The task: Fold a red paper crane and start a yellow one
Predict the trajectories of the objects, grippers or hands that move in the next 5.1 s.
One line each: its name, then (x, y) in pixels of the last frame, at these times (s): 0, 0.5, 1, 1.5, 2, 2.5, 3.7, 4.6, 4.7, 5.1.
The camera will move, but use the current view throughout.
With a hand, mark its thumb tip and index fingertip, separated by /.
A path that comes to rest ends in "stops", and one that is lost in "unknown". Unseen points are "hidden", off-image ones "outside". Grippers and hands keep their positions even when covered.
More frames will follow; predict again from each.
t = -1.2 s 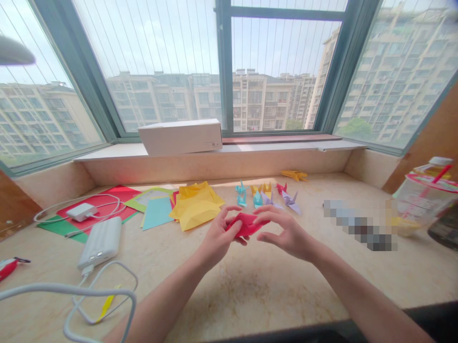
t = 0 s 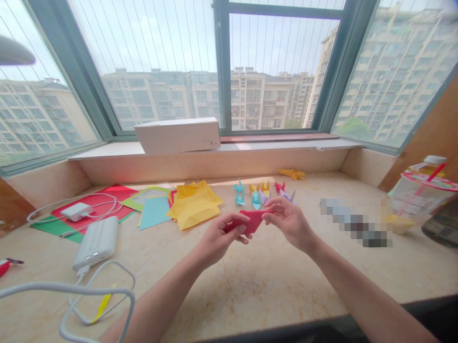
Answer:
red folded origami paper: (250, 221) (246, 223) (248, 238) (254, 235) (252, 234) (254, 235) (250, 232) (250, 234) (250, 234) (248, 229)
left hand: (248, 227)/(249, 224) (251, 228)/(248, 209) (251, 225)/(251, 225) (246, 221)/(249, 224) (237, 214)/(241, 223) (240, 215)/(244, 220) (240, 214)/(242, 219) (238, 213)/(239, 217) stops
right hand: (262, 216)/(266, 209) (261, 216)/(261, 213) (250, 226)/(251, 209) (246, 234)/(241, 225) (249, 238)/(241, 228) (252, 238)/(244, 227) (251, 236)/(241, 218) (252, 242)/(241, 223) (252, 242)/(241, 224) (253, 238)/(242, 224)

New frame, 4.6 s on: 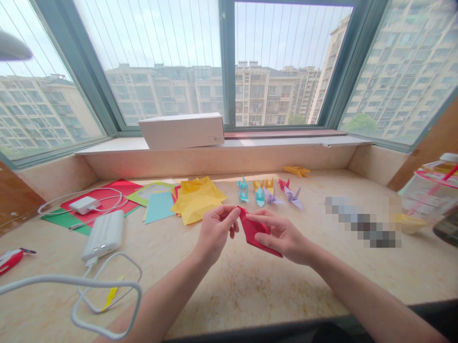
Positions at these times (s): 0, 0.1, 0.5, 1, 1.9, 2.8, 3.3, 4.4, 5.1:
red folded origami paper: (255, 231) (254, 230) (252, 225) (254, 224) (254, 225) (253, 223) (250, 218) (255, 210) (257, 206)
left hand: (242, 209)/(243, 213) (242, 209)/(243, 213) (240, 208)/(243, 211) (241, 208)/(242, 211) (243, 213)/(244, 209) (241, 207)/(246, 214) (237, 205)/(236, 205) (238, 206)/(239, 212) (238, 206)/(241, 218)
right hand: (257, 238)/(246, 219) (257, 239)/(246, 220) (257, 234)/(246, 221) (257, 235)/(246, 221) (258, 234)/(246, 222) (257, 233)/(245, 220) (258, 229)/(253, 217) (270, 210)/(263, 208) (275, 202)/(270, 200)

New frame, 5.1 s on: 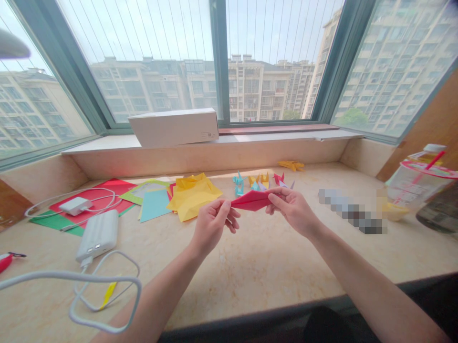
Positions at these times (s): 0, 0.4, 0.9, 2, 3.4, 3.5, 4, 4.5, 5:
red folded origami paper: (252, 200) (251, 199) (252, 204) (235, 201) (240, 211) stops
left hand: (233, 201)/(236, 213) (234, 201)/(236, 208) (238, 208)/(242, 213) (239, 203)/(248, 211) (247, 212)/(242, 199) (249, 215)/(242, 200) (250, 216)/(243, 200) (239, 205)/(243, 202) (249, 215)/(242, 202)
right hand: (269, 195)/(264, 194) (268, 194)/(264, 193) (266, 197)/(259, 197) (254, 224)/(242, 216) (251, 226)/(244, 221) (250, 226)/(245, 224) (249, 229)/(246, 230) (250, 229)/(246, 230) (252, 226)/(248, 228)

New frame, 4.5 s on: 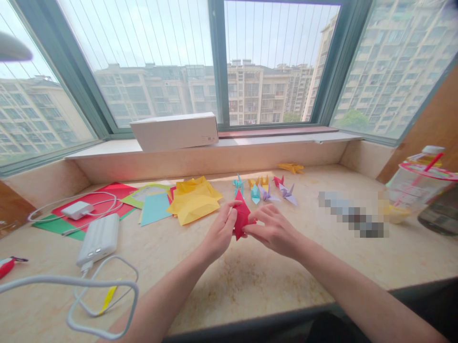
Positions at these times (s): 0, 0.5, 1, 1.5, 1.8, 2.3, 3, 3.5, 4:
red folded origami paper: (241, 215) (241, 215) (242, 212) (246, 212) (245, 214) (241, 212) (247, 207) (248, 204) (251, 199)
left hand: (238, 209)/(243, 206) (248, 218)/(241, 206) (245, 215)/(238, 195) (253, 223)/(241, 198) (253, 220)/(258, 223) (245, 213)/(254, 217) (256, 225)/(259, 215) (252, 220)/(255, 216) (242, 212)/(240, 209)
right hand: (249, 232)/(245, 234) (251, 229)/(247, 231) (253, 223)/(248, 215) (253, 218)/(251, 215) (254, 219)/(249, 220) (256, 223)/(241, 216) (256, 211)/(259, 205) (258, 210)/(256, 204) (259, 208)/(260, 205)

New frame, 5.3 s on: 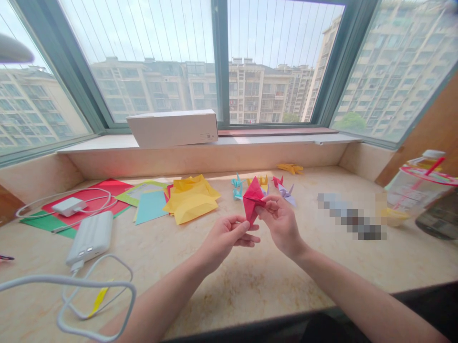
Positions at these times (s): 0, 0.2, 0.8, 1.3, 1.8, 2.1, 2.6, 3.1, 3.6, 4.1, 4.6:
red folded origami paper: (253, 200) (253, 201) (255, 202) (258, 203) (254, 203) (253, 204) (250, 207) (246, 207) (246, 215) stops
left hand: (253, 221)/(253, 224) (254, 223)/(257, 230) (254, 225)/(255, 232) (250, 216)/(254, 227) (252, 218)/(257, 230) (255, 225)/(257, 237) (258, 227)/(259, 235) (255, 224)/(259, 227) (245, 215)/(244, 210) (247, 216)/(244, 215) (245, 217)/(244, 218)
right hand: (258, 207)/(263, 202) (258, 207)/(262, 200) (251, 213)/(255, 200) (255, 208)/(259, 199) (253, 211)/(255, 202) (251, 214)/(255, 203) (252, 214)/(257, 214) (255, 212)/(254, 211) (257, 211)/(248, 204) (258, 213)/(255, 212) (259, 213)/(258, 213)

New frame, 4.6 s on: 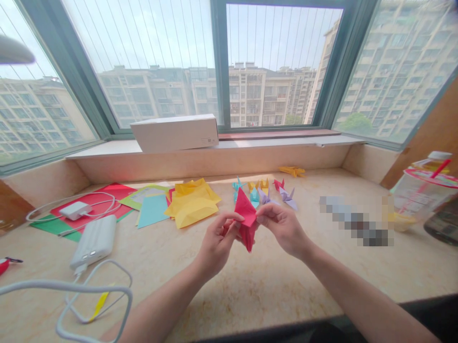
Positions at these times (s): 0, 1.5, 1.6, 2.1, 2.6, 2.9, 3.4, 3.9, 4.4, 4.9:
left hand: (243, 222)/(242, 223) (252, 226)/(255, 226) (253, 228)/(257, 227) (256, 234)/(258, 238) (254, 234)/(253, 242) (256, 236)/(256, 244) (244, 222)/(247, 225) (243, 221)/(246, 227) (247, 222)/(250, 221) (244, 220)/(245, 219)
right hand: (257, 218)/(256, 218) (258, 212)/(260, 204) (257, 213)/(259, 202) (249, 223)/(253, 201) (254, 222)/(248, 219) (254, 217)/(252, 210) (251, 224)/(247, 215) (251, 220)/(248, 225) (252, 220)/(250, 227) (254, 221)/(251, 229)

